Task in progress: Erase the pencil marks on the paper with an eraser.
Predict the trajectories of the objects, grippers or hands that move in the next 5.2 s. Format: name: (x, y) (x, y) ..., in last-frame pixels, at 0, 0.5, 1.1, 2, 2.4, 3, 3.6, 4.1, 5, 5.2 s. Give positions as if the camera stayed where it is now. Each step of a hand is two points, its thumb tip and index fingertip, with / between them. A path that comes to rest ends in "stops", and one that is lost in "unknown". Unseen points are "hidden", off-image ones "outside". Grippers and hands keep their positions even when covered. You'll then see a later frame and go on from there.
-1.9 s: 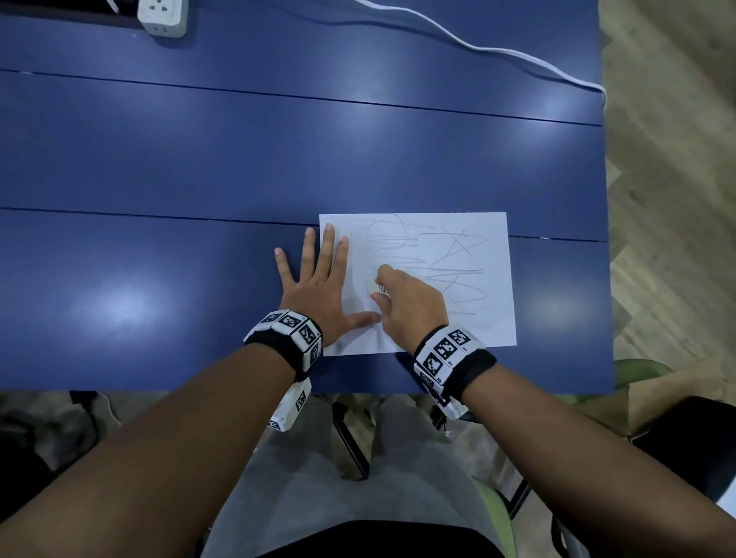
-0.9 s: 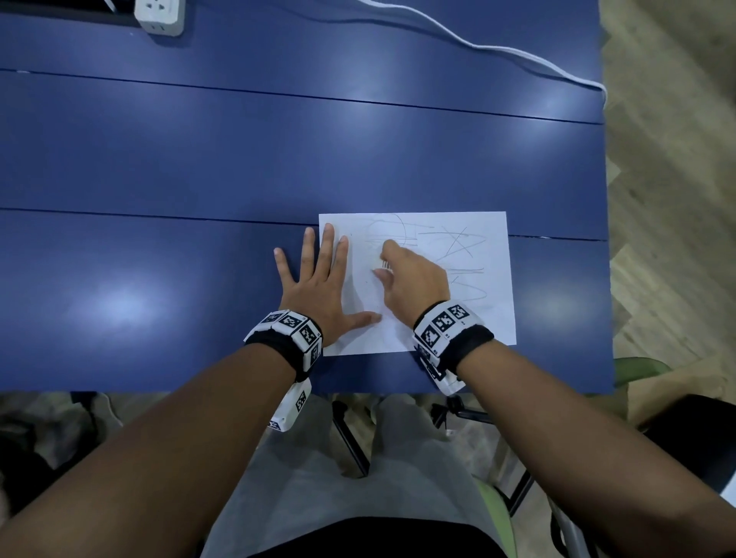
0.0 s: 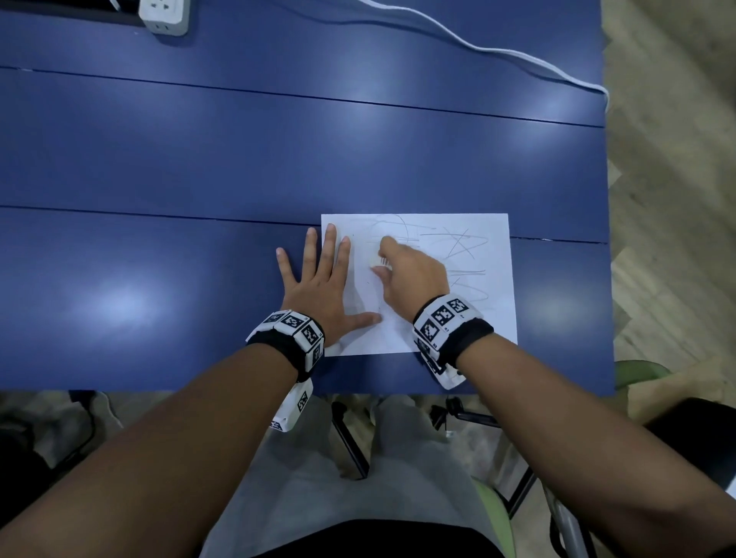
white eraser with barcode sleeve: (385, 261) (386, 255) (386, 255) (393, 259) (381, 270) (377, 267) (373, 260) (382, 249) stops
white paper sheet with pencil marks: (419, 283) (419, 283) (419, 283) (418, 304) stops

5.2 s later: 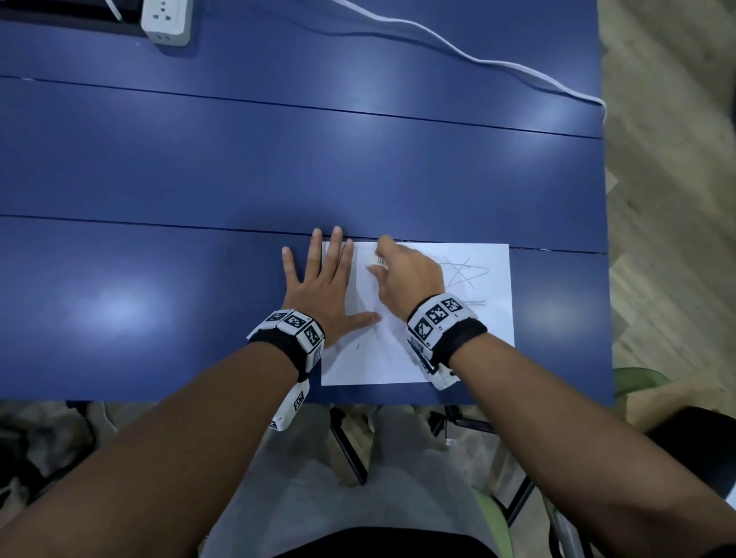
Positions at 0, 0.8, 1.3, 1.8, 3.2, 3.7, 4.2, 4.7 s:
white eraser with barcode sleeve: (379, 260) (381, 258) (374, 258) (372, 245) (360, 243) (369, 245) (381, 256) (385, 253)
left hand: (384, 309)/(344, 240) (381, 294)/(338, 238) stops
right hand: (373, 262)/(381, 255) (376, 261)/(385, 253) (369, 259)/(377, 252) (369, 248)/(377, 241) (356, 246)/(363, 239) (368, 247)/(375, 240) (375, 258)/(383, 249) (377, 256)/(384, 248)

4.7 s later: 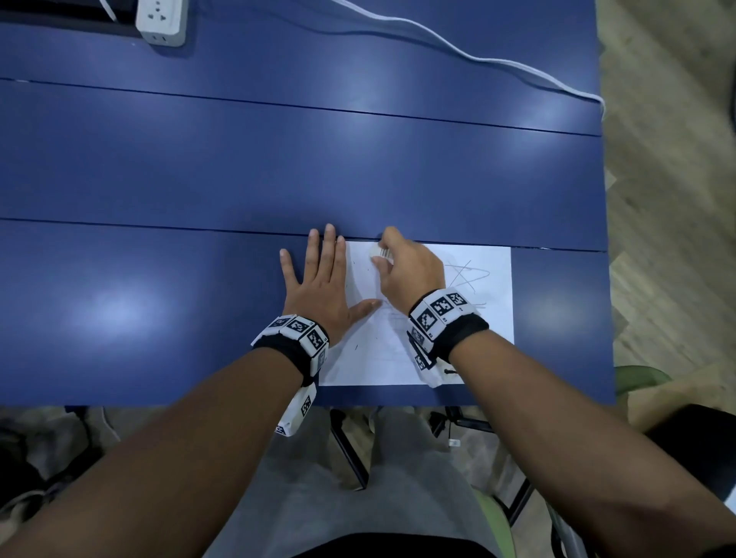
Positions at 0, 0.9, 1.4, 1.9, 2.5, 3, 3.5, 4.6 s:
white eraser with barcode sleeve: (385, 253) (378, 260) (372, 257) (359, 267) (402, 255) (397, 256) (382, 283) (405, 254)
left hand: (381, 294)/(336, 238) (381, 293)/(336, 237) (379, 293)/(337, 237) (375, 293)/(336, 239) (387, 302)/(358, 243) (395, 311)/(357, 243) stops
right hand: (377, 256)/(384, 247) (371, 263)/(378, 257) (364, 261)/(371, 253) (352, 271)/(357, 262) (400, 262)/(404, 252) (395, 260)/(401, 250) (377, 287)/(381, 277) (401, 260)/(408, 250)

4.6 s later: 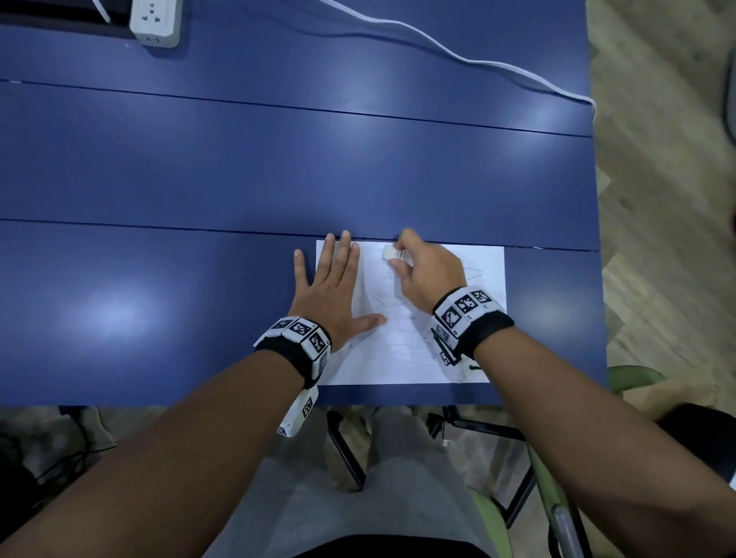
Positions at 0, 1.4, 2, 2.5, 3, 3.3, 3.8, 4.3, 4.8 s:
white eraser with barcode sleeve: (397, 254) (392, 261) (390, 251) (379, 264) (393, 256) (395, 246) (393, 243) (394, 245) (381, 255)
left hand: (386, 312)/(351, 244) (384, 299)/(356, 244) (385, 299)/(355, 244) (385, 300)/(355, 244) (384, 300)/(356, 245) (383, 299)/(356, 245) (385, 299)/(356, 245) (394, 290)/(359, 237) (393, 290)/(359, 237)
right hand: (393, 260)/(400, 250) (386, 265)/(396, 255) (381, 255)/(389, 244) (370, 267)/(380, 258) (386, 258)/(398, 251) (390, 248)/(399, 240) (387, 245)/(396, 238) (389, 249)/(395, 240) (378, 255)/(385, 248)

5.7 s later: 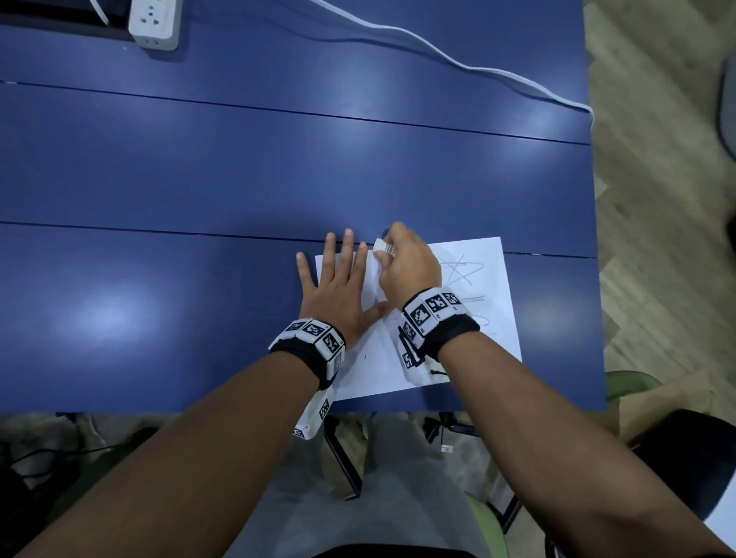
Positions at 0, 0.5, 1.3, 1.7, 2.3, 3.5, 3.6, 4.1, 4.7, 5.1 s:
white eraser with barcode sleeve: (384, 247) (383, 250) (395, 254) (392, 269) (389, 282) (393, 293) (393, 296) (393, 298) (398, 285) (392, 300)
left hand: (392, 296)/(359, 243) (393, 295)/(359, 242) (394, 297)/(365, 237) (394, 319)/(367, 241) (395, 321)/(366, 241) (396, 323)/(366, 242) (396, 321)/(366, 242) (393, 323)/(367, 244) (388, 341)/(366, 257) (386, 340)/(364, 258)
right hand: (380, 249)/(387, 241) (378, 253)/(385, 243) (390, 256)/(399, 248) (387, 271)/(396, 265) (383, 285)/(388, 276) (386, 297)/(391, 290) (386, 298)/(390, 291) (385, 302)/(391, 295) (391, 290)/(395, 279) (385, 304)/(387, 295)

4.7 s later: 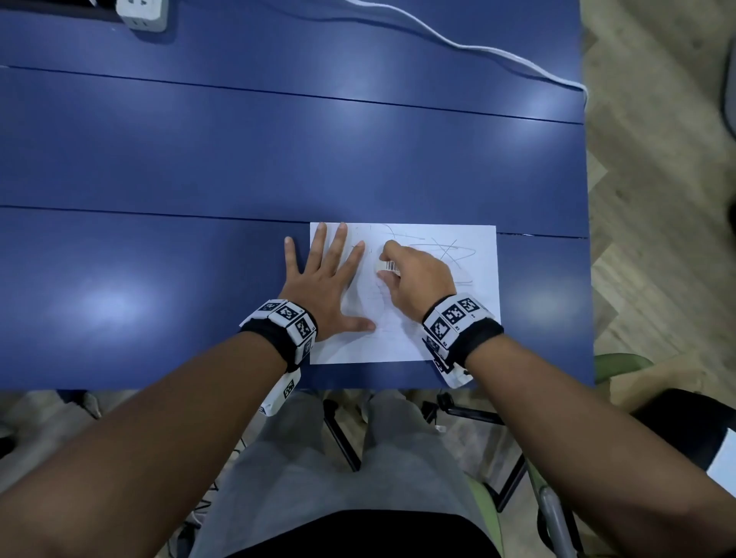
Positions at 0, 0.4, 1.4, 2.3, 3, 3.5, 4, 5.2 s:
white eraser with barcode sleeve: (389, 266) (383, 281) (376, 297) (392, 274) (390, 280) (383, 305) (386, 304) (378, 329)
left hand: (379, 320)/(357, 239) (377, 320)/(356, 239) (379, 320)/(356, 240) (380, 335)/(369, 252) (379, 337)/(368, 252) (381, 337)/(367, 252) (364, 350)/(357, 268) (382, 348)/(370, 264)
right hand: (382, 270)/(386, 260) (376, 284)/(378, 276) (370, 300)/(372, 290) (382, 276)/(388, 269) (383, 285)/(386, 277) (378, 309)/(378, 298) (377, 307)/(380, 299) (375, 331)/(375, 325)

